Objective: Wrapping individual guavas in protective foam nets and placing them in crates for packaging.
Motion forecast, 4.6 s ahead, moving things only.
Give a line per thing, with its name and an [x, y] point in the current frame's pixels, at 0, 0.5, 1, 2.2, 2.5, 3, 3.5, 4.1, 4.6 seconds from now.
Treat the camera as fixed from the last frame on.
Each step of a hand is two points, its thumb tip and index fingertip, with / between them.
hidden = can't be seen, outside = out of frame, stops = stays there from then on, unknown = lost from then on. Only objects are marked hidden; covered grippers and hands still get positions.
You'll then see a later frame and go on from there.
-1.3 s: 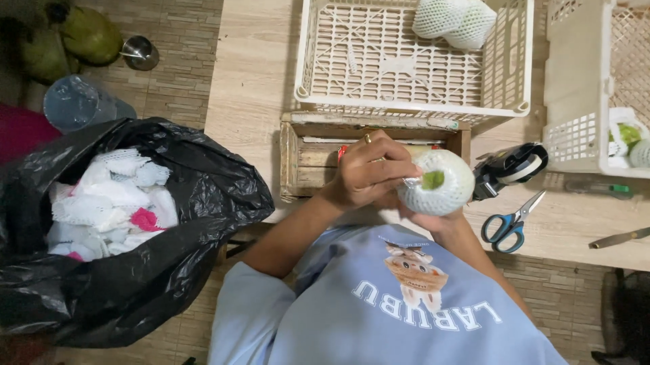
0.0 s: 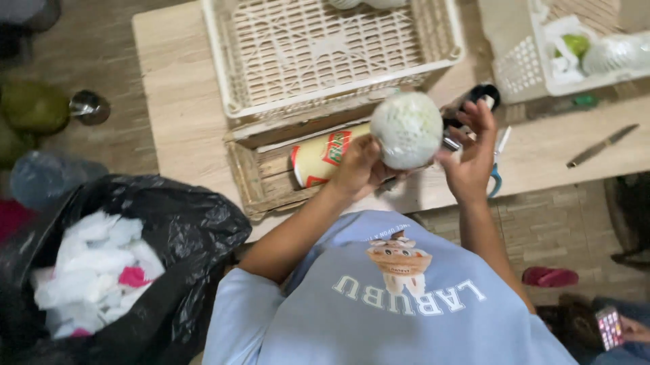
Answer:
guava in white foam net and plastic film: [406, 130] [472, 75] [486, 65] [499, 68] [500, 63] [496, 89] [461, 93] [444, 97] [468, 86]
left hand: [382, 134]/[391, 144] [458, 92]/[461, 93] [488, 80]/[479, 76] [498, 81]/[485, 72] [498, 80]/[487, 72] [488, 105]/[482, 53] [461, 122]/[441, 66] [445, 110]/[421, 68] [460, 79]/[452, 49]
right hand: [433, 163]/[482, 107] [445, 143]/[467, 142] [474, 140]/[463, 143] [439, 177]/[431, 181] [429, 189]/[421, 191] [505, 118]/[494, 147] [460, 117]/[475, 143] [456, 127]/[471, 149] [485, 136]/[499, 44]

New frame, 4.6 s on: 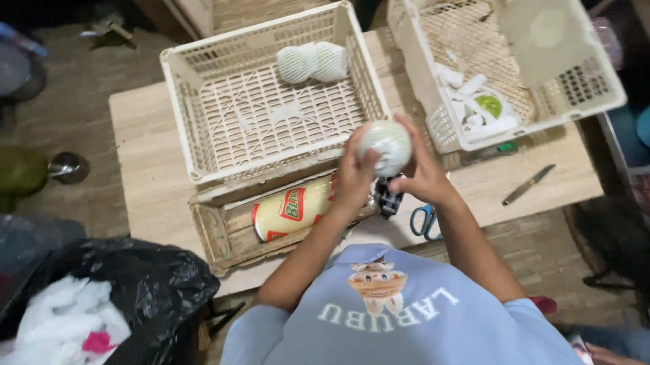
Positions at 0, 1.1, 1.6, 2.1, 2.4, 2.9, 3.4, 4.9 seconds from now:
guava in white foam net and plastic film: [384, 148] [487, 51] [487, 51] [487, 51] [487, 51] [487, 51] [487, 51] hidden
guava in white foam net: [297, 64] [287, 61] [306, 120] [273, 159] [241, 181] [240, 202] [277, 188] [338, 167]
left hand: [367, 148]/[364, 121] [299, 84]/[274, 53] [285, 112]/[307, 119] [264, 179]/[251, 147] [219, 179]/[243, 166] [239, 202]/[245, 183] [254, 188]/[267, 169] [277, 194]/[281, 186]
right hand: [396, 190]/[400, 116] [503, 85]/[503, 75] [330, 136]/[327, 96] [297, 180]/[301, 131] [267, 199]/[282, 181] [258, 218]/[267, 178] [296, 207]/[302, 168] [353, 174]/[339, 141]

